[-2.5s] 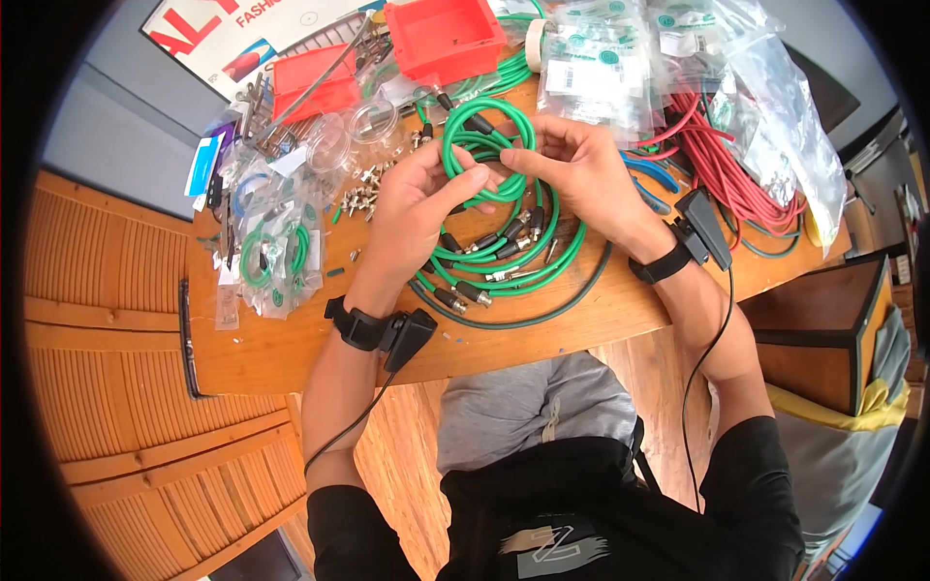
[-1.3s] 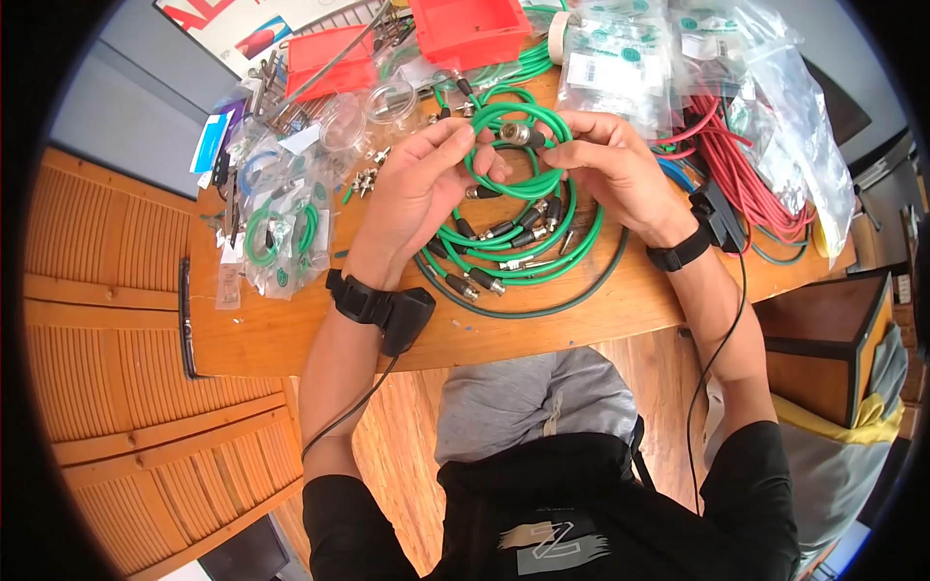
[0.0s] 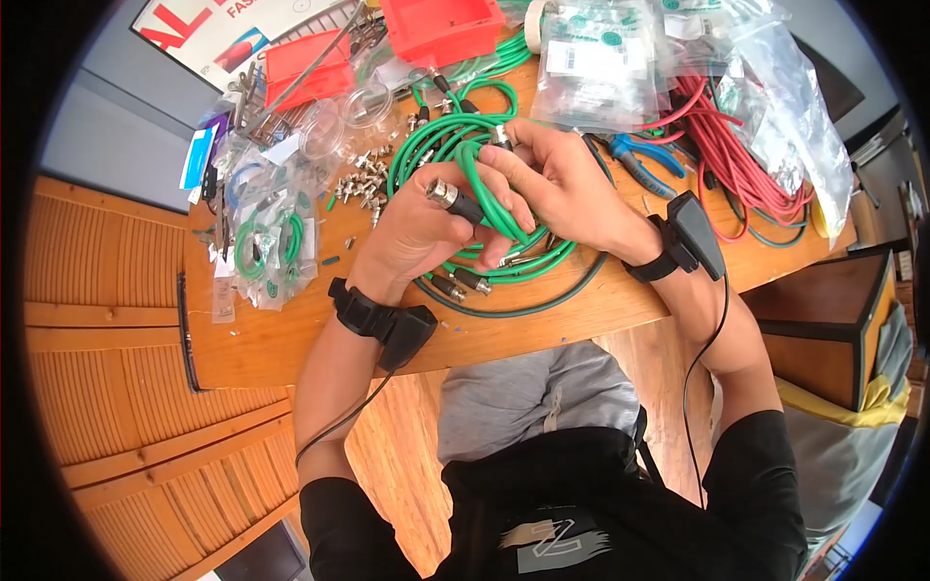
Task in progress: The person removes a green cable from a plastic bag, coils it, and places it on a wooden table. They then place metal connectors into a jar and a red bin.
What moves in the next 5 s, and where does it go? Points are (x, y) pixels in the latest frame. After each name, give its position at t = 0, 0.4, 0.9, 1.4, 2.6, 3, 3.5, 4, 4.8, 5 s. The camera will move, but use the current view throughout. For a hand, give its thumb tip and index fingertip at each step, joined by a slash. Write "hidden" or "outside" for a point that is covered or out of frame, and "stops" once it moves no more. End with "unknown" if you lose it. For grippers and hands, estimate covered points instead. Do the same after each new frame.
small coiled green cable with metal connectors: (490, 192) (476, 205) (523, 159) (530, 147) (516, 161) (524, 151) (521, 176) (499, 163) (558, 145) (589, 113)
left hand: (461, 233)/(505, 203) (446, 252)/(504, 223) (445, 124)/(497, 152) (443, 128)/(481, 117) (441, 120)/(471, 127) (448, 129)/(483, 123) (489, 177)/(500, 165) (479, 156)/(475, 149) (519, 115)/(524, 110) (560, 76)/(564, 78)
right hand: (486, 158)/(506, 171) (478, 174)/(499, 184) (508, 123)/(511, 142) (514, 103)/(518, 124) (498, 136)/(497, 141) (507, 126)/(505, 128) (498, 160)/(501, 161) (492, 163)/(484, 141) (541, 100)/(542, 108) (588, 70)/(581, 79)

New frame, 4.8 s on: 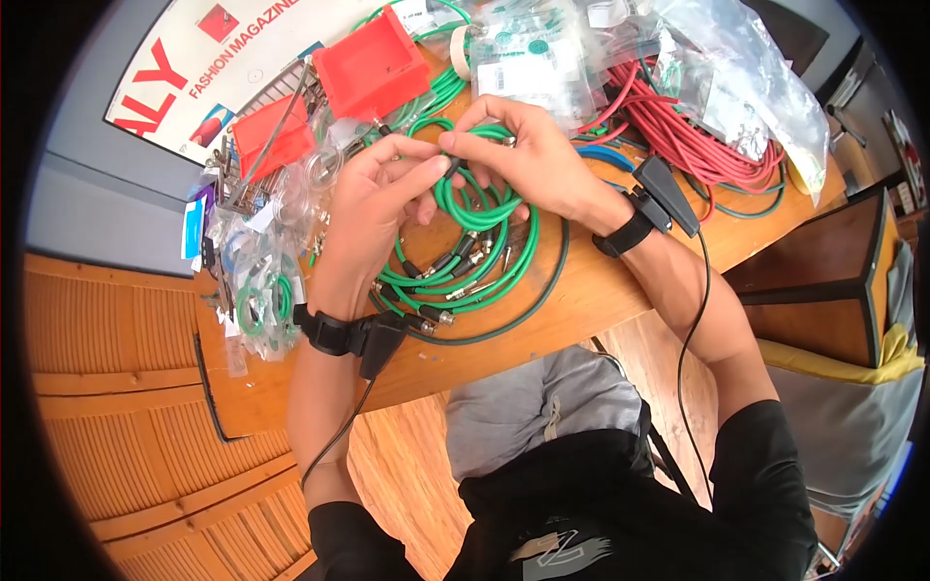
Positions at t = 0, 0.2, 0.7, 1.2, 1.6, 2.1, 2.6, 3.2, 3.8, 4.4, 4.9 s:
small coiled green cable with metal connectors: (478, 179) (508, 137) (566, 73) (550, 96) (545, 117) (551, 102) (543, 105) (501, 173) (494, 179) (467, 180) (473, 162)
clear plastic bag with white label: (529, 76) (529, 76) (529, 90) (470, 76) (485, 68) (510, 53) (486, 57) (388, 85) (379, 142) (380, 133) (411, 114)
left hand: (434, 161)/(443, 152) (468, 110)/(478, 109) (504, 105)/(483, 80) (439, 86)/(442, 85) (443, 84)/(454, 73) (475, 73)/(460, 49) (482, 82)/(481, 81) (390, 112)/(380, 85) (380, 170)/(379, 152) (377, 163)/(386, 152) (406, 159)/(436, 150)
right hand: (449, 143)/(457, 147) (496, 95)/(495, 104) (578, 34)/(578, 44) (552, 54)/(549, 60) (532, 79)/(518, 86) (549, 58)/(535, 62) (541, 61)/(535, 46) (478, 131)/(474, 154) (465, 138)/(471, 146) (456, 133)/(449, 152) (474, 124)/(469, 152)

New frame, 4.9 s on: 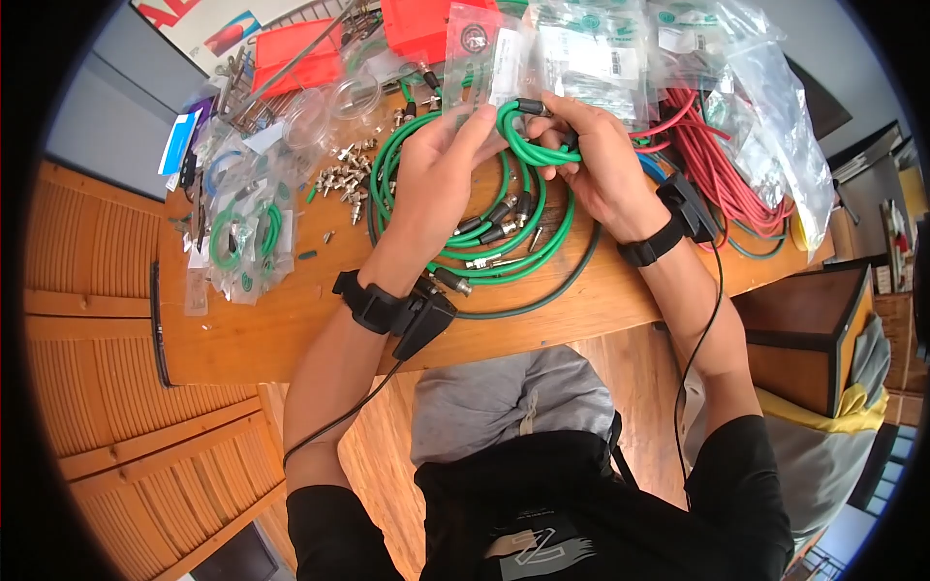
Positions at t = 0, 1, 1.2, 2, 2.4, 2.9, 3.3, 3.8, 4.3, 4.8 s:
small coiled green cable with metal connectors: (538, 132) (523, 184) (528, 174) (544, 139) (549, 136) (551, 135) (548, 144) (548, 128) (525, 143) (527, 144)
clear plastic bag with white label: (487, 64) (459, 182) (461, 172) (493, 146) (487, 156) (490, 154) (490, 160) (499, 150) stops
left hand: (484, 103)/(508, 107) (459, 173)/(455, 162) (457, 157)/(451, 156) (483, 131)/(491, 111) (494, 131)/(496, 127) (469, 126)/(488, 142) (459, 110)/(489, 121) (484, 112)/(512, 127) (462, 98)/(507, 102) (443, 90)/(478, 93)
right hand: (550, 95)/(537, 121) (502, 153)/(506, 155) (511, 138)/(515, 142) (542, 99)/(534, 101) (546, 94)/(538, 93) (548, 94)/(540, 94) (541, 106)/(532, 103) (559, 85)/(548, 87) (533, 102)/(530, 109) (529, 109)/(520, 106)

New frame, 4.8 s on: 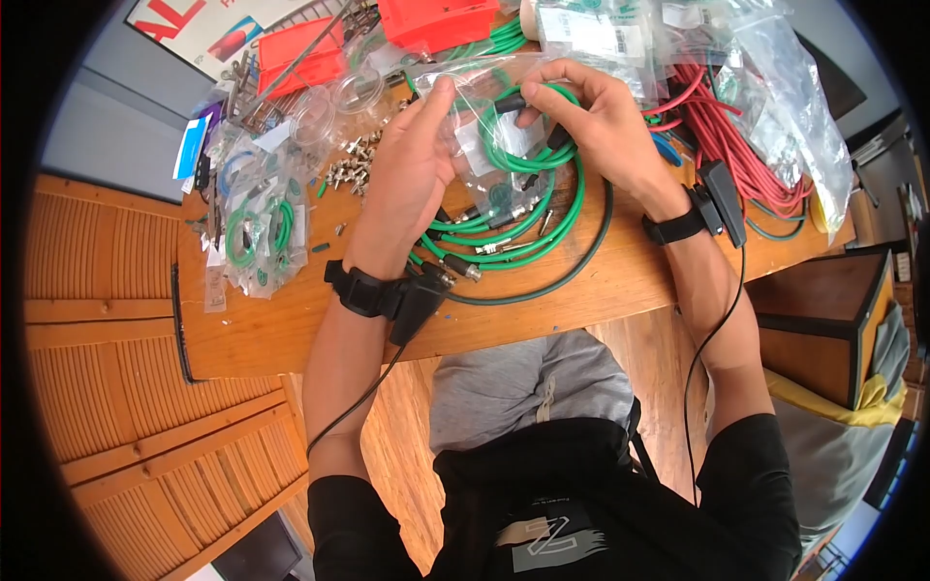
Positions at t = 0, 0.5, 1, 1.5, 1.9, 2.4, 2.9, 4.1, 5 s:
small coiled green cable with metal connectors: (529, 126) (519, 123) (533, 101) (531, 90) (511, 94) (510, 105) (511, 102) (522, 82) (517, 89)
clear plastic bag with white label: (494, 134) (496, 124) (504, 90) (506, 83) (495, 79) (494, 89) (500, 92) (507, 63) (502, 82)
left hand: (437, 78)/(476, 79) (453, 85)/(492, 88) (525, 140)/(542, 116) (525, 132)/(532, 133) (498, 130)/(509, 109) (494, 136)/(503, 119) (487, 146)/(506, 127) (492, 104)/(504, 83) (471, 96)/(503, 109)
right hand: (528, 91)/(519, 89) (525, 91)/(520, 85) (567, 61)/(557, 84) (572, 55)/(568, 61) (510, 129)/(534, 36) (507, 157)/(529, 72) (505, 145)/(541, 91) (507, 116)/(561, 75) (514, 114)/(563, 77)

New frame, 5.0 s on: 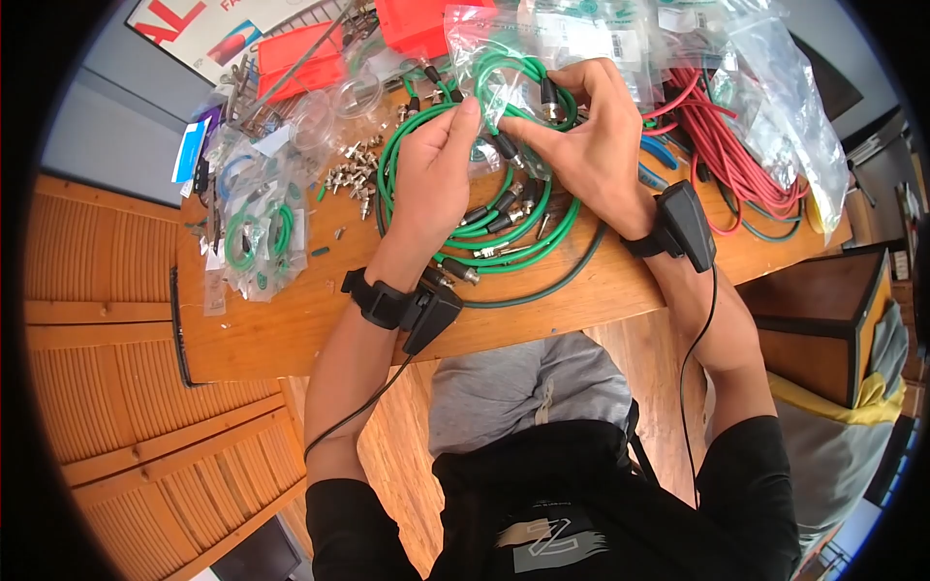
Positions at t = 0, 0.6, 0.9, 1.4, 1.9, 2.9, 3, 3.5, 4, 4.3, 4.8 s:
small coiled green cable with metal connectors: (514, 94) (462, 110) (468, 108) (470, 109) (488, 98) (516, 93) (516, 93) (482, 98) (489, 100) (489, 104) (498, 106)
clear plastic bag with white label: (500, 87) (455, 96) (466, 93) (463, 89) (474, 83) (507, 87) (506, 88) (467, 86) (473, 93) (471, 104) (479, 99)
left hand: (469, 101)/(501, 114) (411, 78)/(471, 80) (418, 82)/(481, 83) (420, 83)/(468, 79) (438, 87)/(497, 81) (497, 134)/(489, 140) (499, 134)/(493, 136) (453, 114)/(471, 124) (452, 111)/(470, 122) (466, 126)/(479, 128) (469, 112)/(485, 128)
right hand: (511, 119)/(560, 83) (488, 163)/(501, 85) (495, 160)/(508, 84) (488, 176)/(500, 82) (484, 154)/(505, 88) (507, 111)/(540, 110) (507, 111)/(539, 113) (501, 155)/(503, 107) (505, 148)/(513, 113) (509, 139)/(517, 122) (501, 138)/(522, 133)

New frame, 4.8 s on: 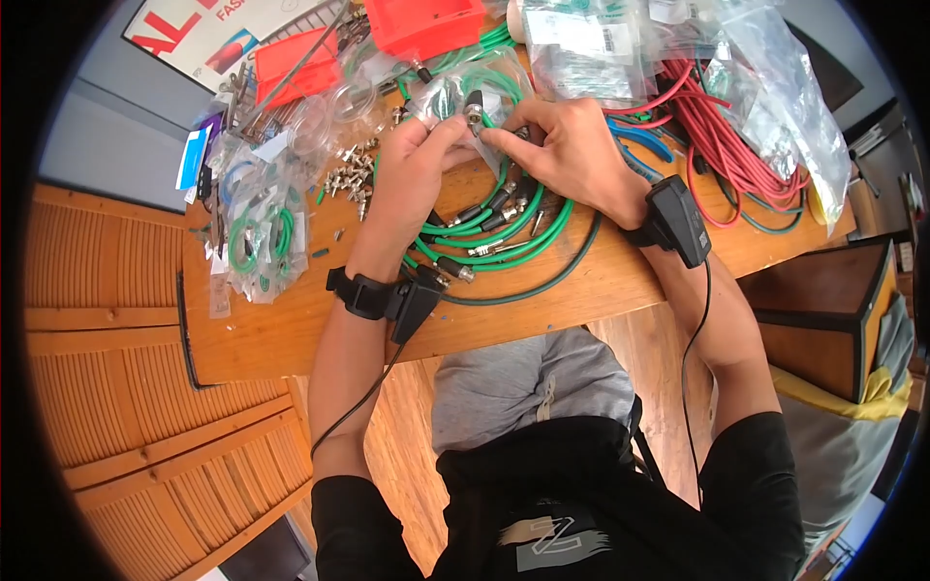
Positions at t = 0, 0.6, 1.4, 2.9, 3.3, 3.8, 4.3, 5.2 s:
small coiled green cable with metal connectors: (487, 105) (497, 100) (514, 117) (502, 169) (519, 136) (515, 124) (506, 141) (480, 136)
clear plastic bag with white label: (468, 99) (477, 102) (490, 117) (487, 165) (516, 136) (509, 119) (510, 135) (481, 133)
left hand: (457, 112)/(475, 127) (466, 117)/(469, 103) (479, 128)/(468, 108) (478, 116)/(460, 116) (446, 117)/(436, 108) (482, 129)/(476, 113) (504, 147)/(482, 134) (459, 134)/(467, 120)
right hand: (491, 137)/(513, 131) (539, 65)/(555, 76) (522, 99)/(517, 86) (486, 160)/(483, 125) (517, 112)/(520, 108) (517, 96)/(509, 90) (496, 117)/(494, 113) (473, 198)/(465, 66)

